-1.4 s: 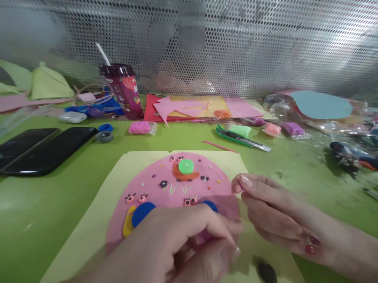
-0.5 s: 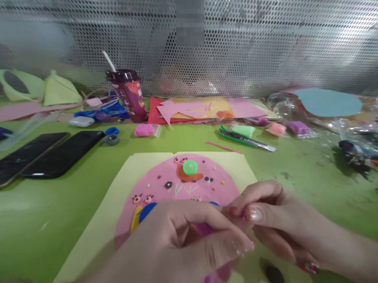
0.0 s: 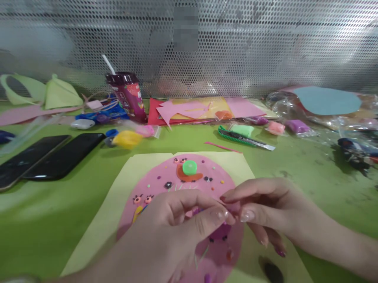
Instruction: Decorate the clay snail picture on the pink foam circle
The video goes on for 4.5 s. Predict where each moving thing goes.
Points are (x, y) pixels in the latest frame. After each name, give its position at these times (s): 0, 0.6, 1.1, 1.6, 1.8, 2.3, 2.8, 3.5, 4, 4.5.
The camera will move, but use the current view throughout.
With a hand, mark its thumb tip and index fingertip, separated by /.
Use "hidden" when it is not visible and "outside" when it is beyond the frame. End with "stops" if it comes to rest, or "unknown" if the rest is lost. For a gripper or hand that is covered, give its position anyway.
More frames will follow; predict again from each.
small bag of yellow clay: (126, 138) (126, 138) (126, 138) (284, 168) (271, 161) (264, 154) (260, 157) (254, 158) (250, 156) (249, 158)
small piece of purple clay: (232, 208) (232, 212) (233, 215) (232, 217) (233, 218) (231, 216) (232, 220) (235, 221) stops
left hand: (228, 206)/(230, 225) (228, 208)/(229, 235) (226, 208)/(226, 228) (225, 210)/(224, 227) (225, 212)/(226, 229) (224, 211)/(223, 230) (230, 216)/(227, 231) (228, 214)/(231, 230) (228, 213)/(232, 229) (226, 215)/(225, 234)
right hand: (234, 212)/(222, 203) (234, 213)/(222, 212) (271, 143)/(270, 142) (285, 170)/(299, 163) (274, 161)/(287, 167) (272, 139)/(268, 140) (262, 146)/(270, 148) (261, 146)/(269, 155) (259, 145)/(263, 151) (257, 150)/(257, 151)

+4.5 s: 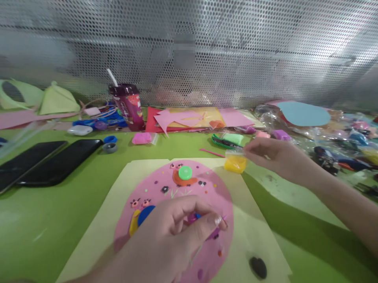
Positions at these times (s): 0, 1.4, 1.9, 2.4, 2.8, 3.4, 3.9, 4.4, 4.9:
small bag of yellow clay: (236, 162) (238, 165) (236, 167) (238, 171) (239, 170) (240, 174) (243, 176) (241, 177) (190, 142)
small piece of purple clay: (224, 219) (225, 218) (225, 219) (225, 218) (225, 218) (225, 218) (225, 218) (225, 218) (217, 204)
left hand: (217, 212)/(217, 230) (219, 211)/(219, 230) (217, 212)/(218, 231) (219, 214)/(220, 230) (219, 214)/(221, 230) (219, 211)/(222, 229) (218, 212)/(221, 229) (216, 212)/(217, 229) (210, 197)/(214, 212)
right hand: (244, 156)/(245, 156) (244, 157)/(243, 158) (240, 160)/(239, 162) (240, 161)/(235, 161) (240, 159)/(242, 166) (237, 163)/(238, 165) (239, 161)/(239, 166) (240, 165)/(238, 170) (222, 178)/(201, 171)

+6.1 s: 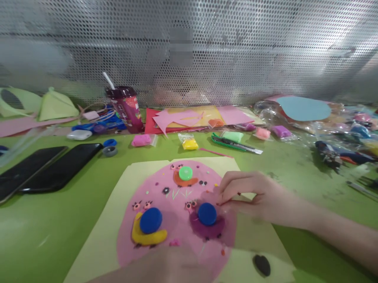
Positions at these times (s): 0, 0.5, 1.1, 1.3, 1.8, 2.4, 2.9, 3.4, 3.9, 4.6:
small piece of purple clay: (217, 204) hidden hidden hidden (222, 212) (224, 201) (223, 221) stops
right hand: (222, 206)/(219, 210) (222, 211)/(220, 216) (234, 209)/(217, 211) (231, 217)/(216, 218) (226, 215)/(223, 215) (230, 205)/(227, 208) (229, 219)/(223, 227) (230, 221)/(223, 226) (228, 219)/(220, 222) (227, 220)/(226, 224)

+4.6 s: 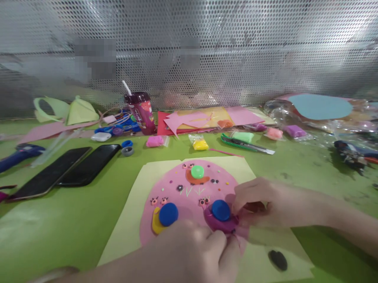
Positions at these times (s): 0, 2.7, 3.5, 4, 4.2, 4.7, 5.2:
small piece of purple clay: (234, 218) hidden (228, 195) stops
left hand: (213, 249)/(234, 243) (218, 195)/(228, 173) (223, 192)/(225, 196) (221, 194)/(221, 199) (225, 193)/(226, 199) (223, 193)/(224, 200) (213, 178)/(219, 183)

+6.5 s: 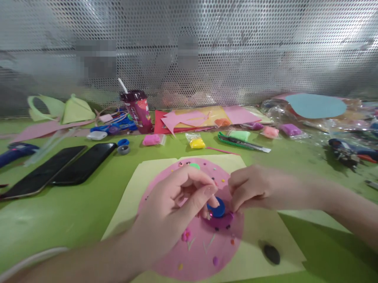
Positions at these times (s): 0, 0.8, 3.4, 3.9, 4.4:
small piece of purple clay: (232, 211) (231, 213) (227, 217) stops
right hand: (234, 204)/(233, 219) (234, 205)/(231, 221) (263, 238)/(246, 224) unknown

